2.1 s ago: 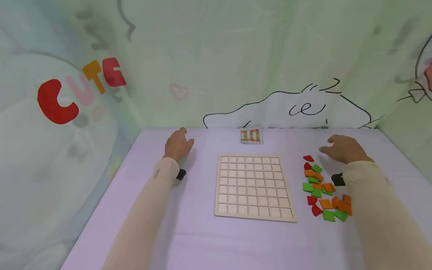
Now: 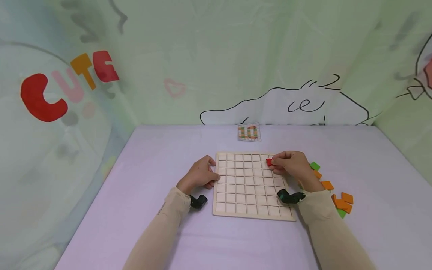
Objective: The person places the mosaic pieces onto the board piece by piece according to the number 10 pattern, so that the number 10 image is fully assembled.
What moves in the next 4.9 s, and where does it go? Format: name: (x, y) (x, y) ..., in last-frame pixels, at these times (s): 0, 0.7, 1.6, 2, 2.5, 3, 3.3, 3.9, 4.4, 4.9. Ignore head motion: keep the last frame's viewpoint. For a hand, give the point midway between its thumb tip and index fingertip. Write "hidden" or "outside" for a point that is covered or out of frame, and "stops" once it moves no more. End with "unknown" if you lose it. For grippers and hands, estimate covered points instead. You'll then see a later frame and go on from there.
orange square tile: (317, 175) (317, 175) hidden hidden hidden (317, 172) (313, 165) (293, 156) (272, 155) (261, 160)
right hand: (281, 159) (278, 164) (297, 159) (320, 160) (324, 170) (326, 172) (322, 163) (303, 152) (283, 151) (272, 156)

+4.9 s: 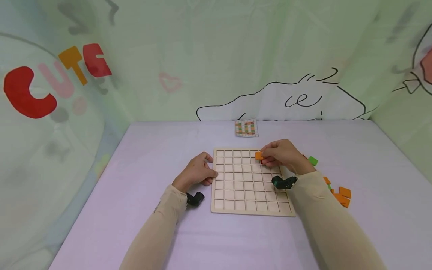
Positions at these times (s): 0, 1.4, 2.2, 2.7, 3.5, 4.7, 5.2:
red quarter-circle tile: (303, 159) (303, 159) (303, 159) (302, 158) (289, 155) (253, 158) (247, 159)
right hand: (270, 152) (267, 155) (312, 154) (312, 162) (297, 152) (264, 153) (259, 154)

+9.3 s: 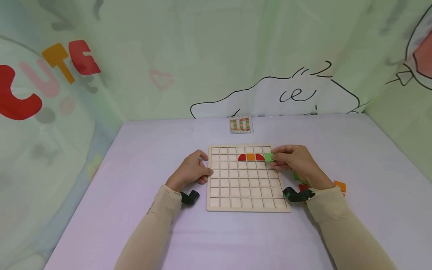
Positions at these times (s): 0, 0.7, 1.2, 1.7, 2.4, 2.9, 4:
green square tile: (269, 157) (263, 163) stops
green square tile: (305, 168) (305, 168) (305, 168) (305, 168) (305, 168) (303, 168) (269, 159)
right hand: (281, 154) (275, 159) (275, 159) (281, 155) (311, 160) (311, 168) (280, 156)

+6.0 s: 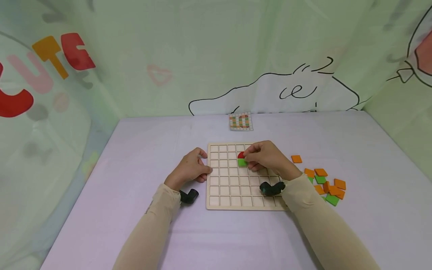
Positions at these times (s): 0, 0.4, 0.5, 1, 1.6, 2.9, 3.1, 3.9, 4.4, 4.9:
orange square tile: (327, 187) (327, 187) (327, 187) (327, 187) (328, 188) (327, 190) (321, 185) (288, 167) (271, 168) (266, 169)
right hand: (254, 158) (274, 158) (285, 159) (329, 172) (337, 182) (335, 187) (329, 181) (299, 164) (282, 165) (277, 165)

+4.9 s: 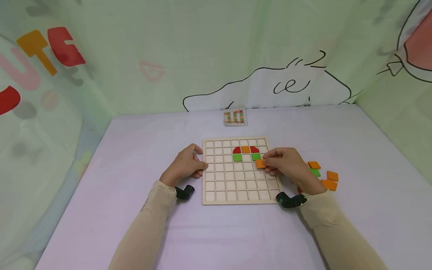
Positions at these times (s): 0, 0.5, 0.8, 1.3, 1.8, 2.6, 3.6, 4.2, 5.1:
orange square tile: (291, 153) (291, 153) (291, 153) (291, 153) (291, 153) (286, 154) (276, 155) (269, 156) (256, 156)
right hand: (272, 159) (271, 160) (270, 161) (275, 157) (300, 144) (297, 155) (287, 152) (280, 152) (267, 153)

